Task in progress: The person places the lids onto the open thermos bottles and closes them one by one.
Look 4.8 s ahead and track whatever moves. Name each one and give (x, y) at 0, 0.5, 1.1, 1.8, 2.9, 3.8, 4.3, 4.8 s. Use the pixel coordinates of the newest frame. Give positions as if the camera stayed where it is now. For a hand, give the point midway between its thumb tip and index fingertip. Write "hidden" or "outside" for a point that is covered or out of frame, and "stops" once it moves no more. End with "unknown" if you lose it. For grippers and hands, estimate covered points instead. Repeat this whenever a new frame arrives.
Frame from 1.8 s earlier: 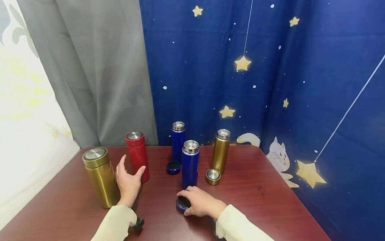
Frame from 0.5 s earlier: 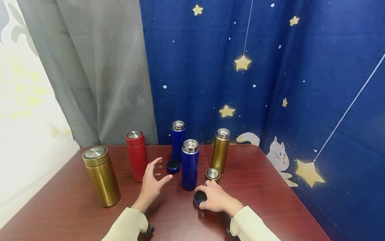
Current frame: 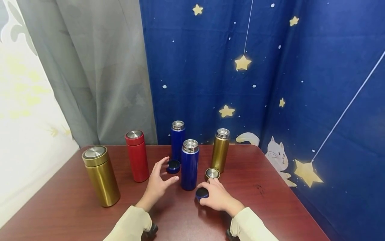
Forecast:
blue lid with black top: (202, 194) (203, 188) (205, 182) (207, 178) (206, 172) (204, 165) (203, 158) (199, 153)
left hand: (170, 167) (172, 165) (176, 162) (182, 163) (184, 164) (184, 167) stops
right hand: (196, 196) (197, 189) (198, 183) (200, 177) (199, 169) (199, 164) (199, 158) (197, 155)

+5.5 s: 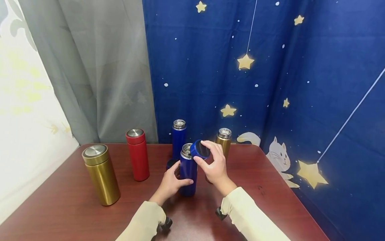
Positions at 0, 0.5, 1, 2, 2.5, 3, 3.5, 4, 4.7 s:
blue lid with black top: (200, 150) (193, 146) (190, 146) stops
left hand: (185, 169) (185, 169) (185, 170) (185, 158) unknown
right hand: (194, 150) (187, 146) (183, 146) (183, 149) (183, 149) (182, 150) (179, 149) (182, 147) (186, 149)

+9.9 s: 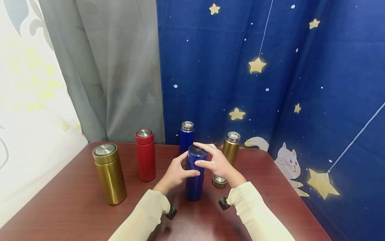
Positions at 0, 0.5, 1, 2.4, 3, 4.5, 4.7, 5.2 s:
blue thermos bottle: (195, 179) (194, 179) (194, 181) (193, 180) (194, 184) (182, 176) (178, 175) (171, 175)
blue lid with black top: (197, 152) (197, 152) (197, 152) (196, 152) (196, 152) (182, 150) (179, 149) (171, 148)
left hand: (194, 161) (194, 160) (195, 161) (194, 160) (193, 159) (179, 157) (176, 157) (169, 157)
right hand: (192, 153) (189, 153) (190, 153) (188, 152) (188, 152) (189, 157) (190, 158) (187, 162)

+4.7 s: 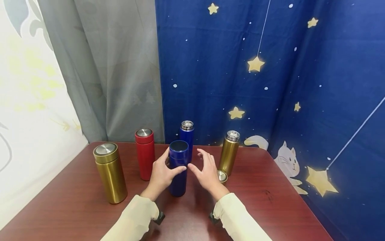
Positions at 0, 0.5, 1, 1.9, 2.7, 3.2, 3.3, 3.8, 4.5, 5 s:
blue thermos bottle: (178, 174) (172, 174) (167, 173) (161, 174) (157, 173) (154, 173) (154, 173) (153, 171) (150, 168) (150, 168)
blue lid with black top: (179, 148) (171, 147) (167, 148) (161, 147) (155, 147) (152, 147) stops
blue lid with black top: hidden (182, 167) (182, 167) (182, 167) (189, 174) (192, 176) (192, 176) (194, 178) stops
left hand: (176, 156) (169, 156) (163, 155) (157, 155) (151, 156) (148, 155) (147, 155) (145, 154) (144, 159) (170, 159)
right hand: (190, 157) (187, 161) (181, 167) (179, 172) (187, 176) (190, 178) (190, 179) (192, 180) stops

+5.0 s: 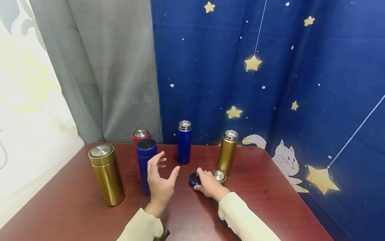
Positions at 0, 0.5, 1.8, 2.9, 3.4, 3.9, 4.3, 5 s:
blue thermos bottle: (184, 142) (184, 142) (184, 141) (184, 143) (185, 145) (186, 147) (186, 149) (187, 152)
blue lid with black top: (194, 179) (196, 182) (196, 181) (196, 181) (197, 178) (197, 174) (197, 173) (199, 169)
left hand: (167, 160) (177, 151) (178, 140) (180, 140) (181, 142) (181, 145) (182, 145) (182, 149)
right hand: (192, 183) (194, 184) (193, 182) (192, 181) (192, 178) (192, 174) (192, 172) (193, 169)

